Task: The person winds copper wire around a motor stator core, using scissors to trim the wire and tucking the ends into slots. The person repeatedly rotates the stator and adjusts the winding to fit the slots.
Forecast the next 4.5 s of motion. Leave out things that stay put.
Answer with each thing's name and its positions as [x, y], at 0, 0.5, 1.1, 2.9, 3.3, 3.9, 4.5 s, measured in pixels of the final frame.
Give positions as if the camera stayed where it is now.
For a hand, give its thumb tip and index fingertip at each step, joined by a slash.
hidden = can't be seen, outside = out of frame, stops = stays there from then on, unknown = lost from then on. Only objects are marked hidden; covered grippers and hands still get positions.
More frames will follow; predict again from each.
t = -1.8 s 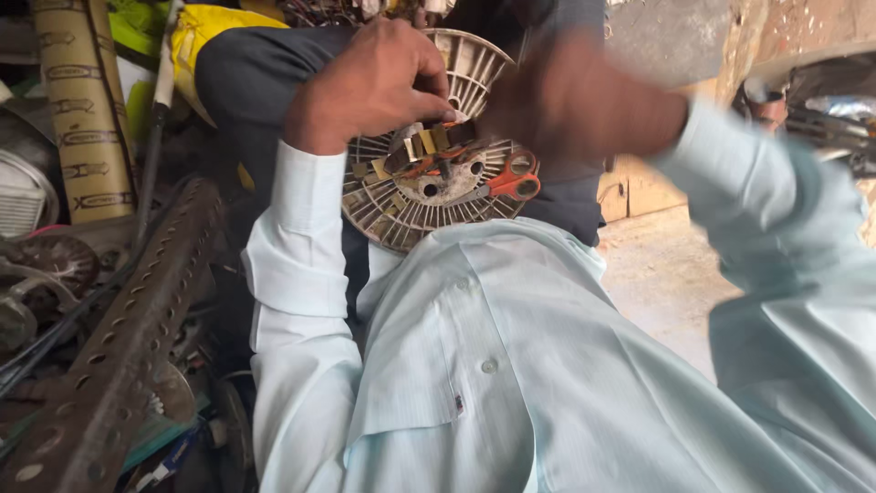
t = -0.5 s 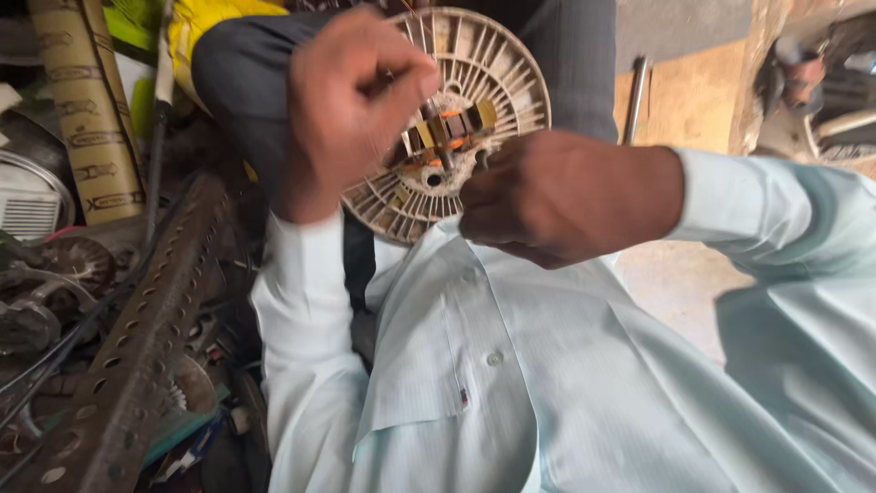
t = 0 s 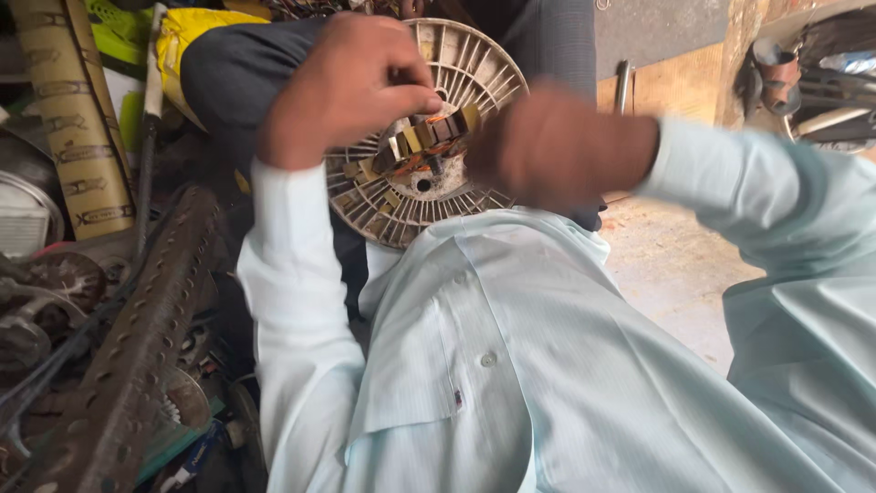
left hand: [435, 92]/[423, 78] [448, 89]/[424, 74] [447, 93]/[431, 73] [434, 91]/[427, 79] [452, 98]/[429, 88] stops
right hand: [498, 165]/[487, 162] [466, 107]/[454, 101] [483, 153]/[479, 143] [506, 199]/[498, 193] [480, 71]/[471, 56] [511, 109]/[489, 97] [481, 140]/[466, 131]

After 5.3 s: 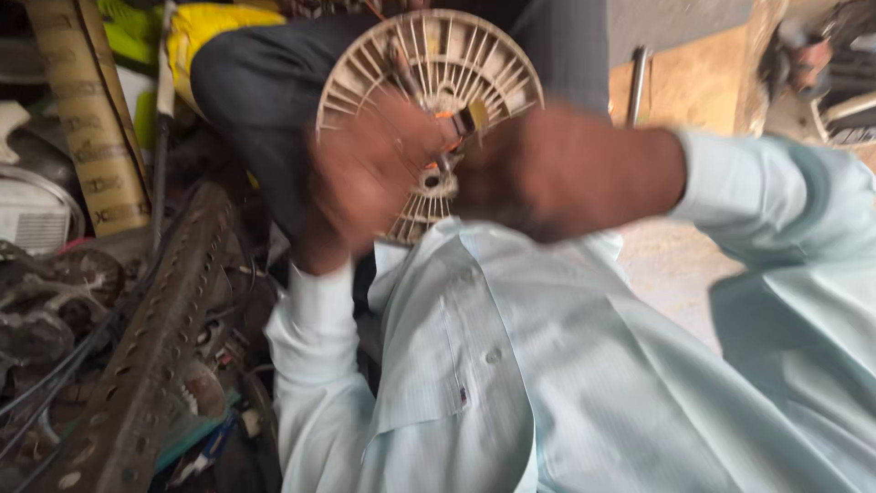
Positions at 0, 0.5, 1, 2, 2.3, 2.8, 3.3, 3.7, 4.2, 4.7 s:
motor stator with copper windings: [446, 130] [436, 130] [415, 145] [429, 139] [431, 138] [412, 141] [418, 148] [435, 136] [419, 177] [420, 141]
thin copper wire strand: [387, 34] hidden hidden hidden [412, 75] hidden hidden hidden hidden hidden
left hand: [451, 169]/[442, 156] [426, 105]/[416, 92] [445, 98]/[426, 81] [417, 109]/[390, 111] [413, 133]/[400, 122] [420, 87]/[405, 73] [442, 96]/[419, 80] [426, 162]/[405, 160] [440, 209]/[437, 199] [406, 172]/[368, 118]
right hand: [504, 196]/[486, 188] [502, 191]/[495, 182] [497, 141]/[488, 122] [436, 53]/[431, 42] [485, 209]/[471, 204] [487, 169]/[467, 166] [469, 72]/[466, 69] [414, 52]/[402, 47] [451, 163]/[441, 150] [462, 21]/[451, 44]

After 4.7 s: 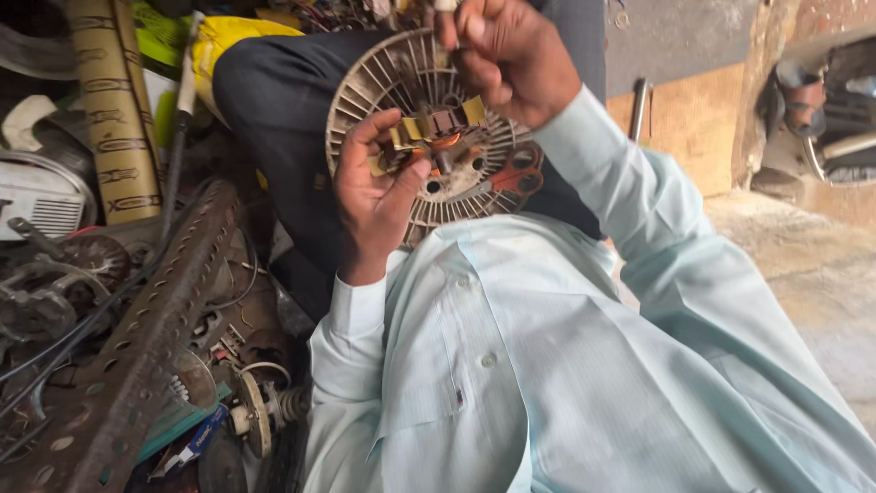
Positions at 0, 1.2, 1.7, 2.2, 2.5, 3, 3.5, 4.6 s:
motor stator with copper windings: [435, 129] [424, 129] [427, 118] [428, 145] [420, 146] [418, 143] [421, 147] [434, 154]
orange-handled scissors: [506, 177] hidden hidden [442, 274] [348, 232] [403, 217] [418, 204] [390, 220]
left hand: [421, 157]/[390, 105] [372, 141]/[334, 107] [483, 200]/[483, 191] [426, 268]/[420, 251] [382, 204]/[344, 205] [418, 176]/[401, 173] [427, 194]/[415, 158] [412, 189]/[395, 176]
right hand: [481, 22]/[469, 44] [457, 32]/[403, 65] [435, 97]/[419, 68] [438, 139]/[416, 105] [433, 149]/[421, 113] [426, 157]/[420, 127] [428, 161]/[420, 114] [442, 162]/[427, 119]

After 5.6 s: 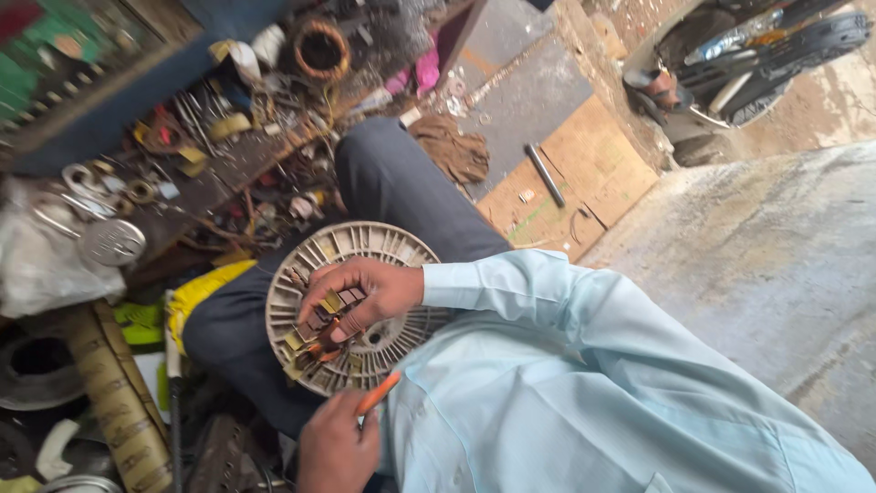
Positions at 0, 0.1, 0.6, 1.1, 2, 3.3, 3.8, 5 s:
motor stator with copper windings: [328, 320] [334, 319] [323, 344] [324, 328] [321, 318] [322, 323] stops
orange-handled scissors: [374, 397] [394, 366] [392, 349] stops
left hand: [374, 408]/[369, 394] [384, 397]/[378, 386] [334, 381]/[296, 366] [322, 360]/[276, 343] [324, 327]/[311, 319] [312, 291]/[299, 292] [323, 289]/[304, 286] [325, 295]/[310, 289]
right hand: [341, 340]/[307, 320] [346, 338]/[312, 322] [343, 358]/[314, 333] [354, 328]/[317, 315] [342, 303]/[328, 301] [396, 352]/[384, 350] [385, 277]/[356, 279] [373, 311]/[367, 308]

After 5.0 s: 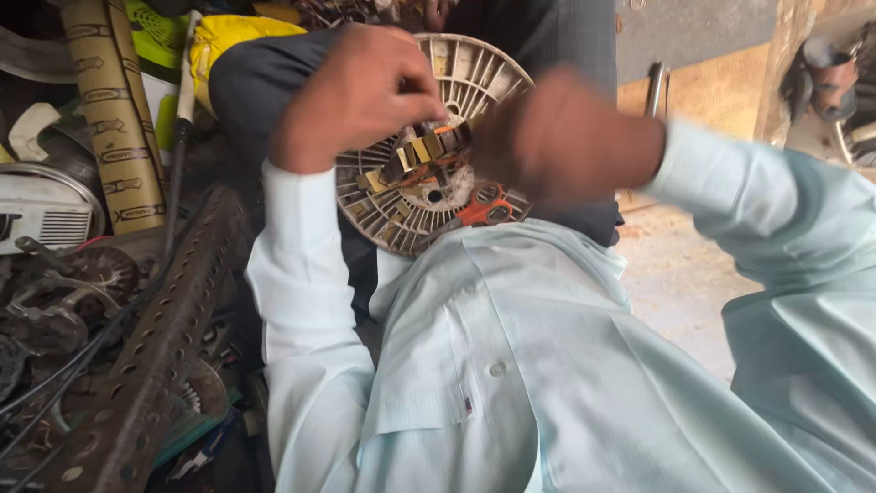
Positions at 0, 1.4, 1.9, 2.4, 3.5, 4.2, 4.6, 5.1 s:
motor stator with copper windings: [427, 151] [454, 141] [451, 136] [443, 138] [450, 148] [452, 137] [437, 145] [451, 137]
thin copper wire strand: hidden [434, 99] hidden hidden hidden hidden hidden [378, 44]
left hand: [453, 113]/[440, 94] [444, 169]/[435, 167] [450, 184]/[452, 170] [470, 79]/[452, 67] [459, 175]/[452, 172] [408, 155]/[397, 149] [466, 198]/[464, 186] [435, 88]/[418, 90]
right hand: [496, 164]/[492, 156] [438, 71]/[441, 54] [499, 208]/[486, 197] [500, 66]/[496, 51] [471, 143]/[466, 127] [449, 62]/[444, 56] [492, 187]/[477, 177] [515, 204]/[487, 198]

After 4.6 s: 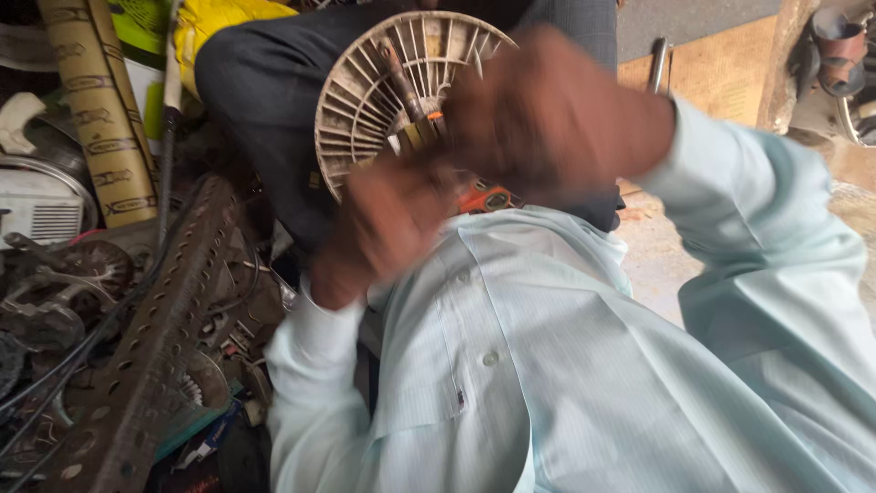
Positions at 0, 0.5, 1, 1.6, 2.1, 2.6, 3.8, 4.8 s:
motor stator with copper windings: [422, 133] [437, 123] [426, 129] [445, 134] [444, 125] [444, 119] [450, 124] [425, 144]
left hand: [455, 189]/[453, 176] [417, 70]/[399, 72] [431, 80]/[416, 62] [468, 156]/[446, 131] [451, 73]/[415, 72] [431, 150]/[412, 146] [411, 139]/[399, 142] [464, 198]/[467, 179]
right hand: [483, 176]/[467, 165] [508, 193]/[478, 188] [519, 145]/[507, 135] [482, 88]/[481, 74] outside [440, 63]/[425, 51] [445, 41]/[433, 32] [482, 142]/[468, 137]

